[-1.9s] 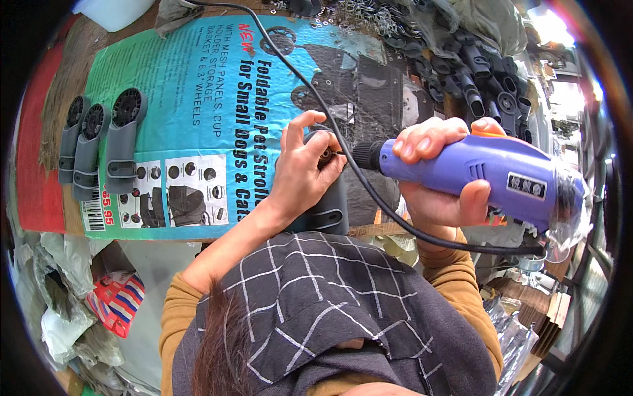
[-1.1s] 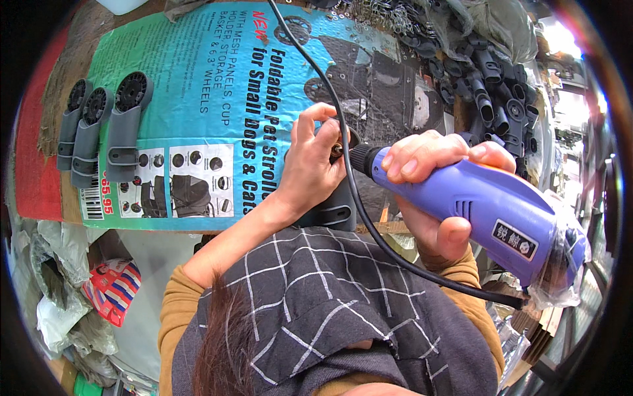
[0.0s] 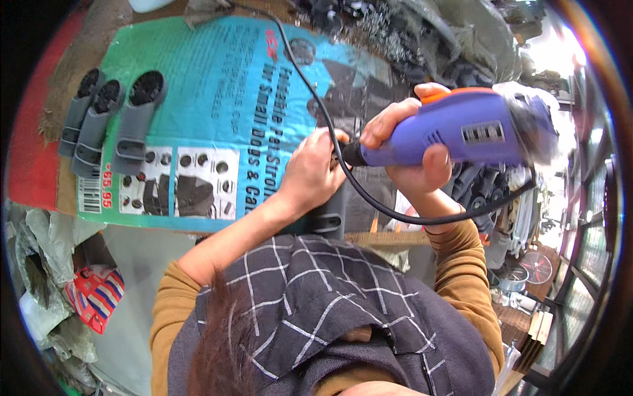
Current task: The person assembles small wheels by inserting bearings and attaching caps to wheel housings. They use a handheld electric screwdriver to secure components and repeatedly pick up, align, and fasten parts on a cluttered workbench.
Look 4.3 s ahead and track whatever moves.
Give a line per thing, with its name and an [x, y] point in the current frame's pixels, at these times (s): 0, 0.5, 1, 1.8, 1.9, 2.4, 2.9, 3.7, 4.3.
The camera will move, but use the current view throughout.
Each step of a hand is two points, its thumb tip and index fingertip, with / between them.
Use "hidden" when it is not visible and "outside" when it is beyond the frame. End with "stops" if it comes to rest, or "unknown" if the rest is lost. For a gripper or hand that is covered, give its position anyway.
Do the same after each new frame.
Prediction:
purple electric screwdriver: [450, 134] [303, 15] [313, 24] stops
gray plastic wheel housing: [329, 196] [330, 188] [442, 141] hidden hidden hidden hidden hidden hidden
gray plastic wheel housing: [137, 122] [137, 122] [137, 122] [335, 186] [337, 185] [332, 183] [332, 183] [330, 187] [324, 183]
metal coil spring: hidden hidden hidden hidden hidden [396, 70] [385, 70] [348, 150] [347, 148]
left hand: [343, 161]/[341, 140] [339, 155]/[339, 138] [245, 39]/[222, 7] [348, 160]/[326, 129] [352, 160]/[331, 124] [378, 93]/[367, 63] [372, 80]/[368, 62] [332, 179]/[330, 128] [326, 195]/[317, 138]
right hand: [440, 150]/[415, 82] [313, 30]/[324, 5] [412, 158]/[454, 146] [398, 72]/[405, 75] [385, 58]/[393, 59] [406, 70]/[402, 69] [388, 68]/[392, 64] [341, 161]/[340, 139] [419, 29]/[420, 39]

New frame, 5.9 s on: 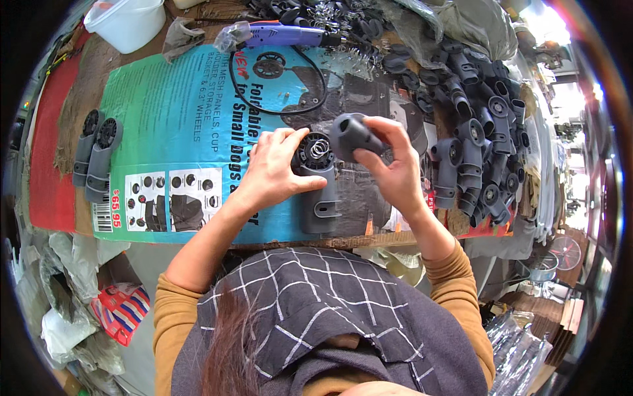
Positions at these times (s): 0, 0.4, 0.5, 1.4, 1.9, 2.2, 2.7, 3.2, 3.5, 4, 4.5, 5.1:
gray plastic wheel housing: [318, 185] [318, 191] [319, 191] [318, 197] [330, 199] [332, 197] [284, 204] [298, 207] [303, 196] [314, 196] stops
gray round cap with tube socket: [354, 138] [325, 146] [326, 143] [318, 156] [337, 166] [324, 181] [287, 177] [291, 179] [299, 168] [314, 167] stops
left hand: [318, 184]/[303, 129] [319, 183]/[301, 131] [316, 187]/[303, 133] [319, 174]/[303, 144] [343, 162]/[328, 147] [318, 190]/[317, 142] [301, 171]/[286, 149] [308, 187]/[297, 160] [315, 178]/[307, 150] [330, 179]/[325, 149] [331, 175]/[317, 139] [335, 176]/[319, 141]
right hand: [357, 157]/[366, 134] [330, 161]/[329, 136] [334, 157]/[334, 130] [324, 173]/[321, 150] [337, 195]/[336, 153] [325, 204]/[329, 175] [292, 206]/[292, 187] [305, 168]/[301, 169] [313, 157]/[311, 162] [371, 83]/[375, 83] [320, 164]/[325, 162] [345, 78]/[344, 72]

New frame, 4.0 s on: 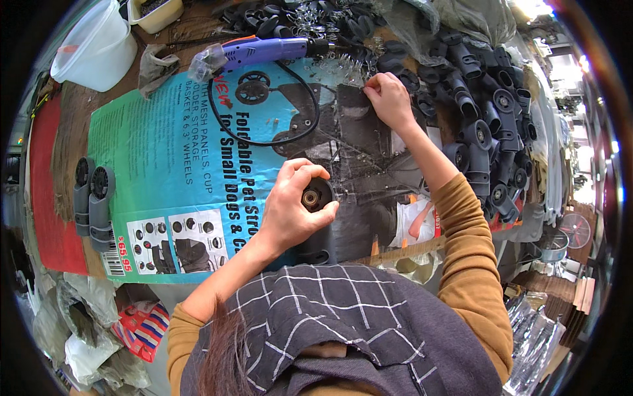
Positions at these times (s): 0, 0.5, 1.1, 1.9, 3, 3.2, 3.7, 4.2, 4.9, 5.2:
gray plastic wheel housing: [315, 226] [316, 225] [317, 223] [317, 226] [319, 220] [325, 214] [330, 210] [322, 213] [314, 219] [314, 220]
gray round cap with tube socket: [314, 196] [316, 190] [316, 193] [317, 197] [318, 202] [323, 204] [329, 203] [323, 200] [312, 187] [311, 187]
handful of silver screws: hidden hidden hidden hidden hidden hidden hidden [339, 46] [345, 108] [345, 108]
left hand: [331, 206]/[323, 175] [331, 202]/[314, 167] [335, 203]/[315, 168] [337, 206]/[315, 175] [340, 210]/[319, 180] [343, 214]/[324, 184] [344, 214]/[327, 181] [341, 212]/[321, 179] [333, 195]/[310, 163] [332, 193]/[312, 164]
right hand: [367, 87]/[371, 87] [319, 193]/[324, 190] [338, 91]/[336, 82] [349, 64]/[351, 52] outside outside outside [327, 46]/[345, 58] [331, 170]/[327, 169] [322, 174]/[320, 174]

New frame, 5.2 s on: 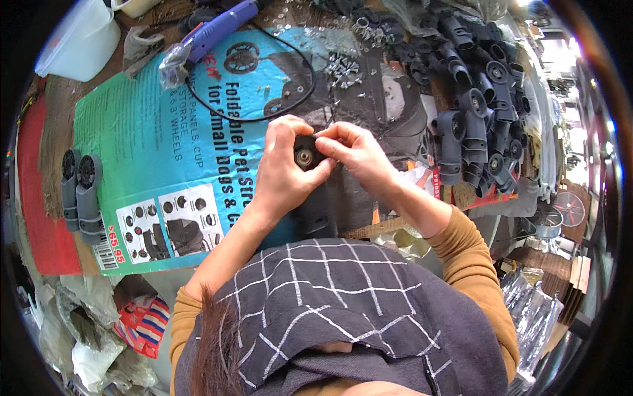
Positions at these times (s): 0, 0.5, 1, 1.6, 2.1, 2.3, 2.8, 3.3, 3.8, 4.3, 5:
purple electric screwdriver: [214, 34] [214, 34] [214, 34] [221, 24] [455, 110] [470, 148] [462, 145] [441, 183] [420, 190] [403, 176] outside
left hand: [329, 161]/[306, 131] [333, 160]/[306, 130] [327, 156]/[319, 149] [330, 158]/[321, 155] [327, 156]/[319, 151] [327, 157]/[319, 152] [329, 158]/[319, 152] [324, 159]/[319, 144] [322, 159]/[318, 147] [321, 154]/[318, 128] [331, 153]/[317, 131]
right hand: [317, 141]/[315, 141] [330, 97]/[341, 97] [319, 143]/[327, 142] [260, 38]/outside [439, 100]/[440, 71] [501, 162]/[477, 86] [486, 160]/[469, 80] [446, 204]/[450, 90] [405, 227]/[429, 105] [387, 207]/[407, 99] outside

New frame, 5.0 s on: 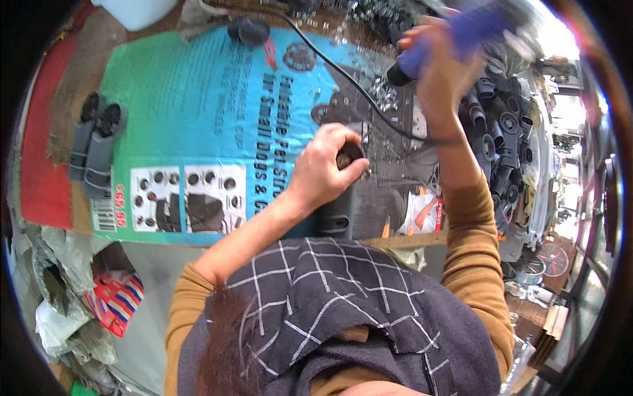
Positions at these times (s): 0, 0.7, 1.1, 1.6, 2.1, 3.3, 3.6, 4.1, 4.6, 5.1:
purple electric screwdriver: [460, 38] [341, 27] stops
gray plastic wheel housing: [339, 193] [382, 121] [539, 140] hidden hidden hidden hidden hidden hidden hidden
gray plastic wheel housing: [102, 150] [102, 150] [108, 152] [139, 148] [332, 178] [329, 182] [329, 182] [332, 181] stops
gray round cap with tube socket: [347, 157] [372, 93] [541, 134] hidden hidden hidden hidden hidden hidden hidden
metal coil spring: hidden hidden hidden hidden hidden [397, 96] [397, 109] [345, 152] stops
tangled metal coil springs: hidden hidden hidden hidden hidden [381, 86] [345, 58] [314, 60] stops
left hand: [362, 165]/[354, 142] [379, 89]/[356, 56] [105, 126]/[84, 118] [152, 141]/[122, 101] [351, 173]/[322, 118] [381, 86]/[373, 74] [347, 52]/[339, 45] [340, 182]/[322, 123] [337, 183]/[318, 127] [336, 196]/[317, 135]
right hand: [430, 24]/[422, 24] [377, 151]/[388, 114] [531, 136]/[537, 145] [530, 138]/[533, 140] [412, 60]/[419, 67] [402, 98]/[400, 81] [395, 111]/[398, 99] [344, 156]/[345, 142] [363, 126]/[373, 112] [364, 20]/[384, 12]

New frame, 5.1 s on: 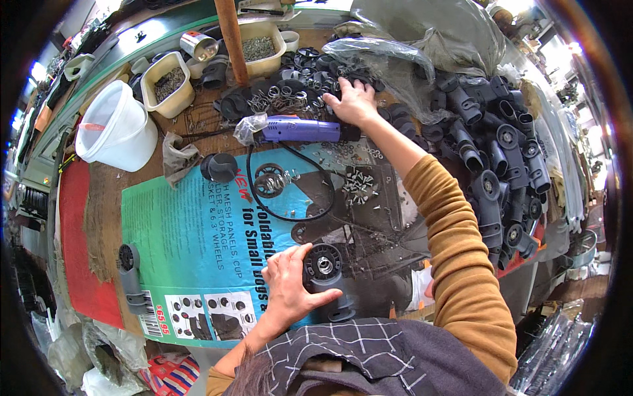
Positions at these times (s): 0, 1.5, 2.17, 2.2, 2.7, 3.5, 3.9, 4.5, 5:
gray plastic wheel housing: [328, 282] [323, 290] [323, 286] [323, 286] [331, 278] [328, 297] [328, 297] [330, 298] [333, 301]
gray round cap with tube socket: hidden hidden [425, 104] [421, 103] [407, 136] [343, 255] [362, 261] [342, 269] [324, 271]
left hand: [337, 294]/[306, 245] [333, 309]/[296, 258] [336, 308]/[300, 256] [336, 307]/[300, 256] [344, 293]/[309, 244] [321, 262]/[328, 241] [330, 271]/[325, 250] [336, 297]/[308, 250] [321, 288]/[311, 257]
right hand: [325, 99]/[343, 79] [422, 72]/[430, 62] [423, 116]/[421, 87] [421, 114]/[419, 81] [381, 75]/[401, 70] [367, 236]/[341, 236] [358, 277]/[376, 241] [353, 281]/[350, 257] [337, 285]/[324, 267]

